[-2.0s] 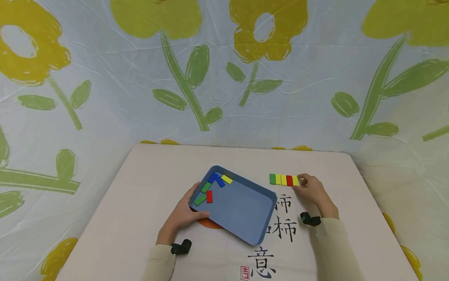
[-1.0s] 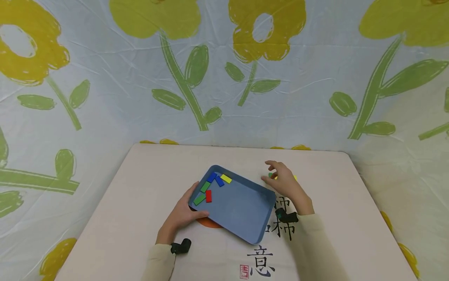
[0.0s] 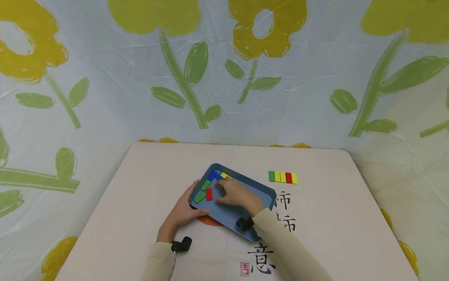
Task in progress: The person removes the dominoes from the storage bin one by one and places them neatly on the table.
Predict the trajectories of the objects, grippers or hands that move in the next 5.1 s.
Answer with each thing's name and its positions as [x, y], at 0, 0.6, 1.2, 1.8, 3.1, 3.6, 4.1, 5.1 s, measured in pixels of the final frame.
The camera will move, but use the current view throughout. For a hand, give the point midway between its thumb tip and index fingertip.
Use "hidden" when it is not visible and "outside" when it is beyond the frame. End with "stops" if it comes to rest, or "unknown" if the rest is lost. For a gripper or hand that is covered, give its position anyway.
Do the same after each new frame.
red domino: [209, 194] [209, 195] [210, 193] [222, 184] [280, 172] [298, 178] stops
right hand: [215, 196] [210, 196] [210, 193] [222, 186] [282, 173] [299, 180] [302, 181] [303, 181]

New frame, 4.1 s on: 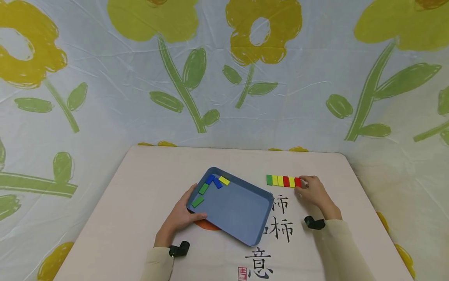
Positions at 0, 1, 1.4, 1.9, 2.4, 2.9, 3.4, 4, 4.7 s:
green domino: [198, 201] [198, 201] [198, 201] [198, 201] [198, 201] [198, 201] [198, 201] [205, 200] [209, 200]
right hand: [300, 184] [301, 184] [297, 180] [267, 173] [231, 183] [215, 195] [203, 198] [209, 201] [210, 203]

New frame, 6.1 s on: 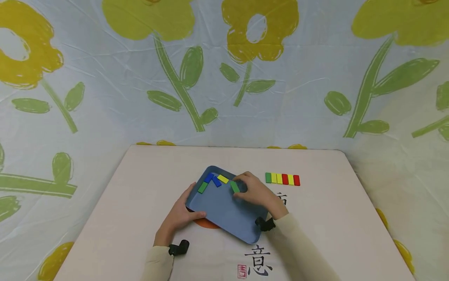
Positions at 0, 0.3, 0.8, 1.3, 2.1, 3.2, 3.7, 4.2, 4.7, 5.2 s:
green domino: [235, 187] [252, 183] [275, 181] [293, 180] [303, 179] stops
right hand: [234, 189] [251, 185] [276, 182] [293, 182] [305, 182] [302, 178] [271, 172] [236, 174] [222, 183] [217, 182]

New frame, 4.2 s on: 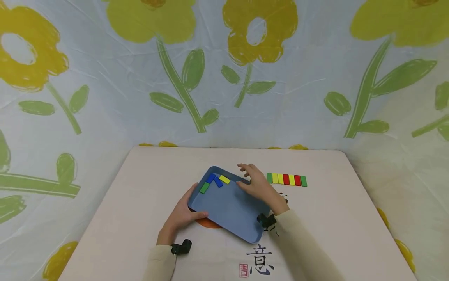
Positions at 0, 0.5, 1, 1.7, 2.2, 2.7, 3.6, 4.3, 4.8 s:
blue domino: [219, 183] [219, 183] [219, 183] [218, 182] [219, 183] [236, 178] [294, 175] [312, 180] [310, 180]
right hand: [238, 174] [223, 183] [219, 182] [217, 183] [218, 183] [236, 180] [296, 176] [314, 182] [312, 183]

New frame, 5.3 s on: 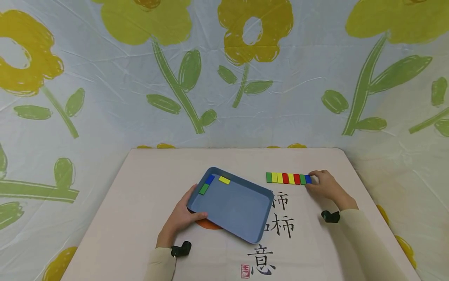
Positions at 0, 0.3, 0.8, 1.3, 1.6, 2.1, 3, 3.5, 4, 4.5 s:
yellow domino: [224, 180] [224, 180] [224, 180] [224, 180] [224, 180] [224, 180] [223, 180] [223, 191] stops
right hand: [310, 182] [310, 183] [311, 182] [312, 182] [309, 178] [275, 170] [225, 187] [225, 194] [222, 193] [220, 194]

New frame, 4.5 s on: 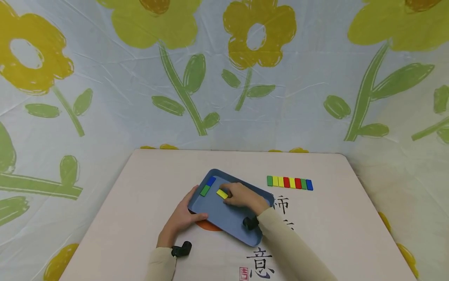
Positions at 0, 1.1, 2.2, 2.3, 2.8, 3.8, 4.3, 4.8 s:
yellow domino: [222, 194] [228, 189] [284, 172] [290, 172] [318, 180] [316, 184] stops
right hand: [221, 196] [228, 191] [284, 173] [290, 174] [318, 181] [319, 187] [316, 183] [281, 173]

